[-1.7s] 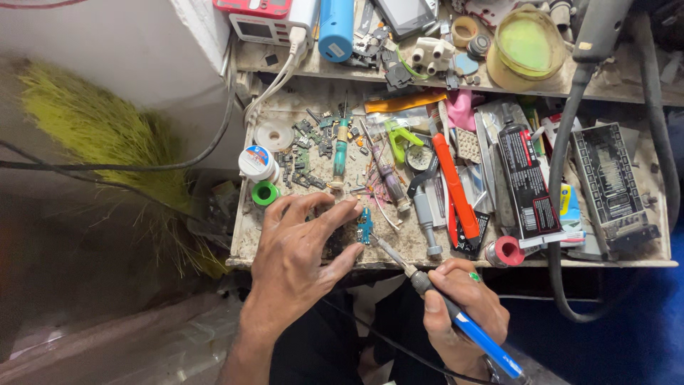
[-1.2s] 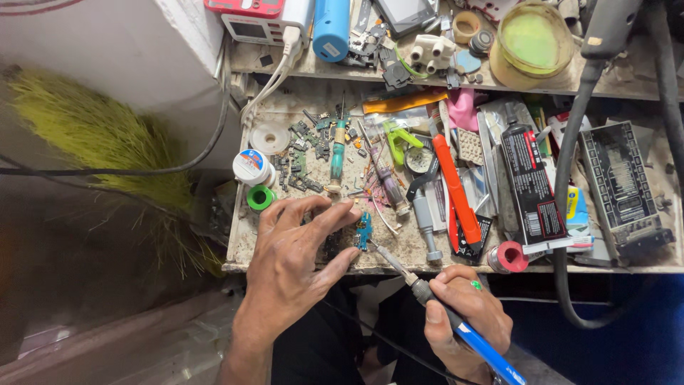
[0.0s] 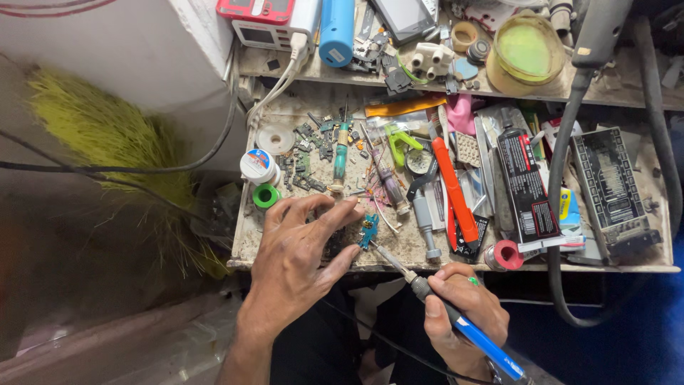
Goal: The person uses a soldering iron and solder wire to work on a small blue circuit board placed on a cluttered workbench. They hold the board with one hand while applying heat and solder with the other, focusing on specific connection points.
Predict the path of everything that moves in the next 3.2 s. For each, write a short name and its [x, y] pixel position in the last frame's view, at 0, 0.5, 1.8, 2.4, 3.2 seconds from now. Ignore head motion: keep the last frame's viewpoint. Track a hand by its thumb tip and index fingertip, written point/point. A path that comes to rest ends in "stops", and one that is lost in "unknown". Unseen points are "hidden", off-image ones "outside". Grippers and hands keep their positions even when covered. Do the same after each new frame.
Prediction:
blue-handled soldering iron: [462, 323] [473, 320] [496, 312] stops
small blue circuit board: [369, 231] [382, 246] [382, 246] [375, 230] [369, 227]
left hand: [356, 250]/[349, 197] [350, 250]/[358, 207] [371, 248]/[369, 183] [372, 244]/[367, 185] [363, 249]/[345, 180]
right hand: [430, 292]/[436, 279] [447, 296]/[451, 278] [471, 294]/[476, 272] stops

